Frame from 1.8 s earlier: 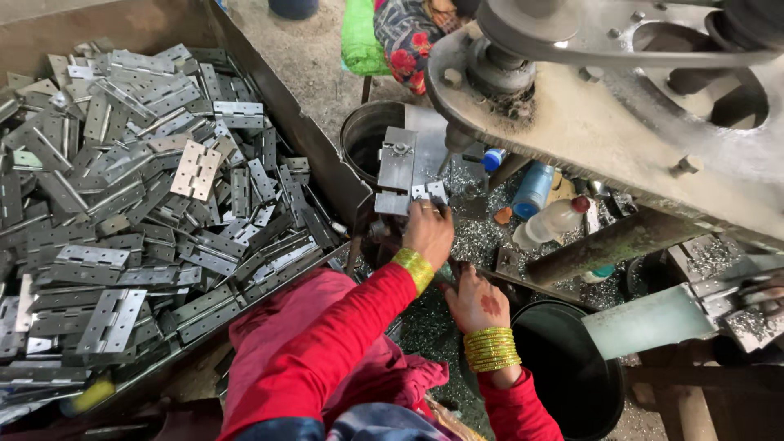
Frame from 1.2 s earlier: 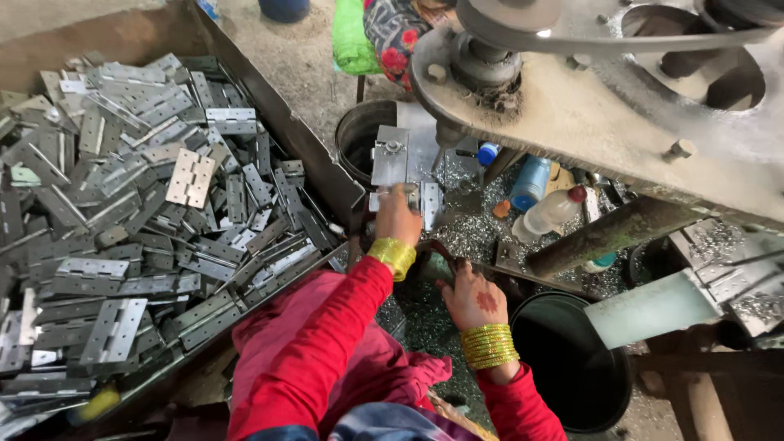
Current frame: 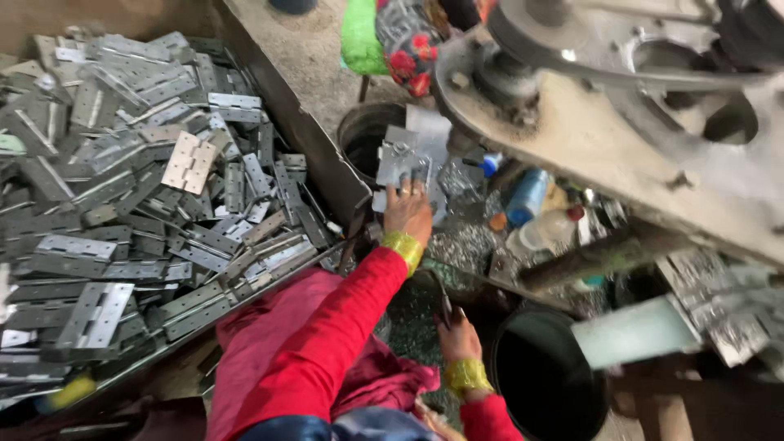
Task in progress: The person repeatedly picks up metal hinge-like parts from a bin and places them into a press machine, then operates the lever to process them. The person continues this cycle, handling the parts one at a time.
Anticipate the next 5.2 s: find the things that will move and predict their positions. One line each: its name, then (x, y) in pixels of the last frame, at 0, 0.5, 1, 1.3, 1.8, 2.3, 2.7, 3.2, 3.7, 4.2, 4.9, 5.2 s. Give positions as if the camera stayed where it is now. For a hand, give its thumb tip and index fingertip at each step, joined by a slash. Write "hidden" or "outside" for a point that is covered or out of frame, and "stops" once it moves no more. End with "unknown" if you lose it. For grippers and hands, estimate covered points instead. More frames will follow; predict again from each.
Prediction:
curved metal press lever: (442, 294) (443, 292) (447, 291) (452, 262) (449, 246) (459, 256) (468, 265) (449, 270) (445, 294) (446, 295) (444, 295) (450, 280)
steel hinge: (416, 173) (413, 162) (420, 156) (431, 158) (431, 158) (431, 158) (431, 158) (431, 158) (432, 149) (434, 140) (434, 118) (432, 114)
steel hinge: hidden hidden hidden hidden (292, 227) (433, 262) (419, 224) (425, 203) (426, 195) (424, 181) (425, 158) (422, 152)
steel hinge: hidden hidden hidden hidden hidden (469, 259) (449, 249) hidden hidden hidden hidden hidden
left hand: (428, 205)/(424, 194) (425, 199)/(423, 182) (429, 189)/(425, 173) (363, 258)/(364, 247) (277, 226)/(264, 216) (430, 266)/(423, 246) (431, 238)/(419, 210) (428, 241)/(422, 236) (428, 215)/(423, 211) (429, 203)/(424, 200) (430, 183)/(425, 173) (427, 192)/(424, 172)
right hand: (445, 309)/(458, 304) (443, 315)/(455, 310) (443, 316)/(457, 315) (453, 295)/(476, 280) (461, 260)/(477, 258) (455, 261)/(455, 270) (451, 268)/(475, 263) (433, 298)/(458, 280) (444, 308)/(458, 305) (446, 315)/(459, 315) (441, 314)/(461, 317) (447, 306)/(465, 298)

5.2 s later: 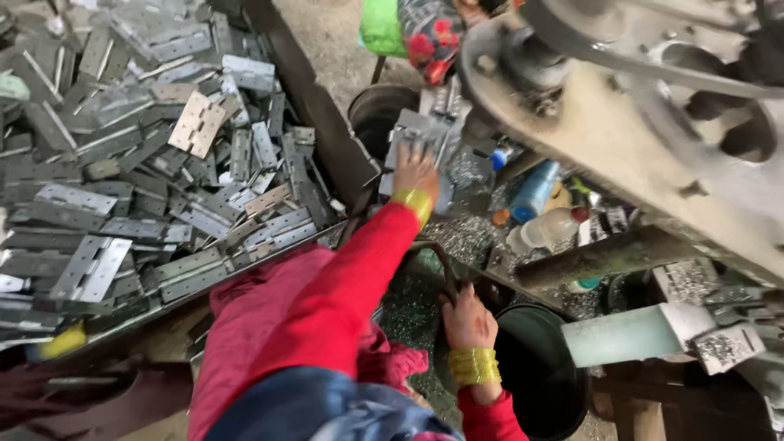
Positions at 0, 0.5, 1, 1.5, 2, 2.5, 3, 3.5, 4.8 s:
curved metal press lever: (448, 269) (456, 262) (451, 249) (449, 266) (454, 264) (446, 270) (439, 290) (453, 256) (450, 258)
steel hinge: (434, 138) (441, 102) (441, 102) hidden hidden hidden hidden hidden hidden
steel hinge: hidden (466, 169) (434, 181) (436, 179) (434, 164) (434, 152) (442, 144) stops
left hand: (434, 180)/(433, 160) (456, 194)/(456, 192) (443, 207)/(433, 206) (439, 210)/(432, 210) (442, 200)/(433, 199) (435, 188)/(428, 178) (443, 176)/(432, 164) (350, 254)/(360, 236) (435, 265)/(439, 261)
right hand: (442, 295)/(461, 289) (449, 273)/(469, 266) (441, 285)/(463, 271) (441, 299)/(454, 299) (443, 300)/(458, 305) (438, 303)/(456, 306) (439, 307)/(451, 309) (452, 284)/(477, 267) (435, 284)/(450, 257)

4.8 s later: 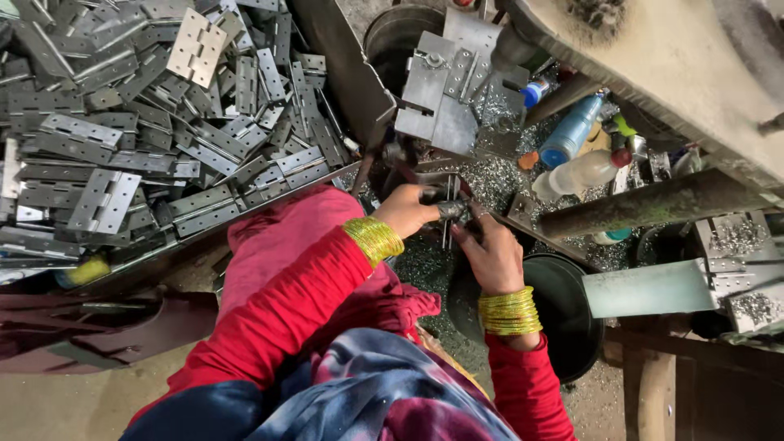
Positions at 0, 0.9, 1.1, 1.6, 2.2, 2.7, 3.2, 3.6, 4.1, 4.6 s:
curved metal press lever: (468, 202) (472, 206) (467, 207) (464, 212) (455, 234) (459, 232) (460, 226) (459, 227) (465, 197) (463, 194)
steel hinge: (467, 75) (467, 75) (467, 75) (467, 75) (475, 50) (477, 31) (473, 35) (475, 24) hidden hidden
steel hinge: (448, 208) (453, 124) (453, 122) (457, 113) (456, 102) (459, 81) (454, 78) (460, 64) (475, 21) (475, 21)
left hand: (452, 209)/(456, 206) (452, 146)/(447, 129) (455, 154)/(444, 137) (459, 150)/(450, 150) (457, 132)/(452, 120) (459, 119)/(456, 99) (461, 115)/(460, 101) (463, 101)/(461, 84) (462, 162)/(474, 152) (460, 168)/(443, 156)
right hand: (450, 229)/(468, 202) (474, 219)/(496, 200) (451, 230)/(478, 204) (457, 237)/(477, 224) (459, 244)/(472, 247) (460, 249)/(471, 246) (453, 250)/(462, 238) (454, 248)/(468, 234) (463, 229)/(483, 218) (455, 232)/(481, 215)

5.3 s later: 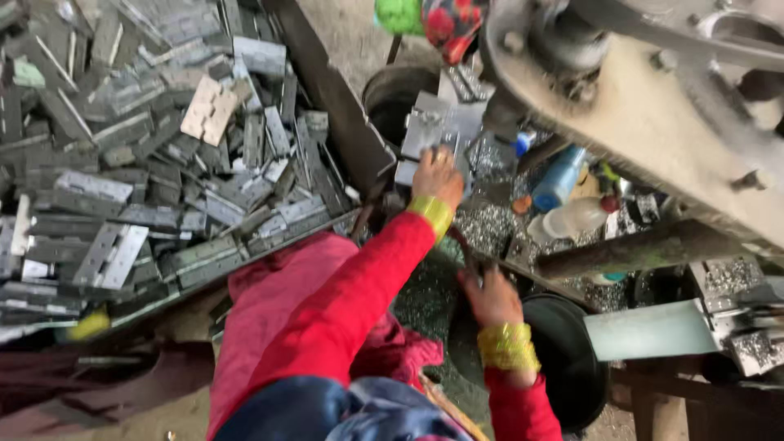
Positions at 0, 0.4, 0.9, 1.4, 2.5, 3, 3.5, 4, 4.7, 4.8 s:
curved metal press lever: (466, 249) (463, 255) (468, 255) (466, 249) (468, 232) stops
steel hinge: (448, 154) (453, 140) (451, 133) (462, 129) stops
steel hinge: hidden hidden hidden hidden (302, 204) (298, 204) (293, 196) (451, 180) stops
left hand: (452, 186)/(446, 182) (453, 171)/(444, 166) (451, 165)/(447, 152) (457, 156)/(451, 141) (304, 195)/(301, 179) (304, 198)/(304, 191) (299, 210)/(297, 202) (455, 213)/(443, 199) (458, 203)/(446, 190) (453, 201)/(443, 193)
right hand: (453, 285)/(472, 284) (455, 291)/(473, 286) (456, 288)/(473, 287) (454, 287)/(472, 289) (478, 253)/(495, 251) (467, 260)/(487, 259) (466, 254)/(484, 254) (454, 267)/(481, 240) (454, 266)/(473, 244) (455, 266)/(473, 246)

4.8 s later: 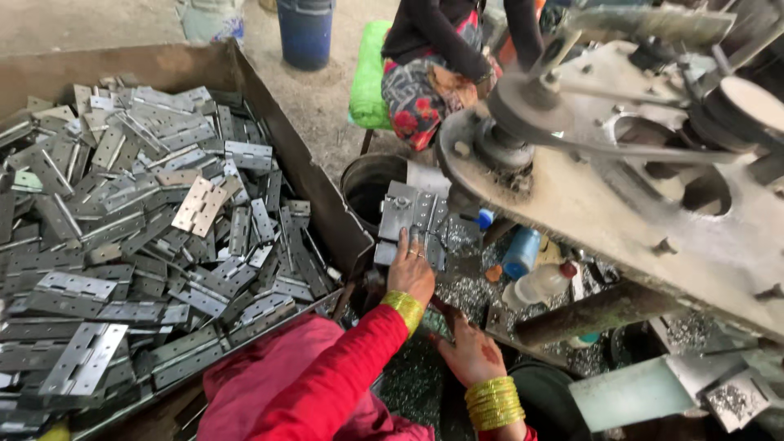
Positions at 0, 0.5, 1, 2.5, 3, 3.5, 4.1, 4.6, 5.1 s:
curved metal press lever: (443, 307) (440, 340) (437, 346) (445, 326) (449, 322) (447, 314) (449, 327) (442, 343) (441, 351)
steel hinge: (428, 212) (431, 205) (428, 203) (432, 177) hidden hidden hidden hidden hidden
steel hinge: (424, 250) (425, 244) (422, 245) (423, 211) (427, 175) stops
steel hinge: hidden hidden hidden hidden (447, 237) (427, 242) (426, 240) (425, 231) (417, 220)
left hand: (429, 274)/(419, 268) (428, 266)/(420, 256) (428, 261)/(421, 251) (424, 247)/(424, 227) (443, 264)/(441, 256) (436, 266)/(429, 269) (432, 269)/(427, 271) (438, 253)/(434, 248) (427, 248)/(421, 236)
right hand: (437, 338)/(453, 317) (445, 354)/(460, 349) (441, 362)/(453, 361) (442, 355)/(465, 338) (438, 345)/(455, 320) (440, 348)/(457, 324) (442, 362)/(454, 361) (443, 367)/(454, 373) (446, 363)/(457, 361)

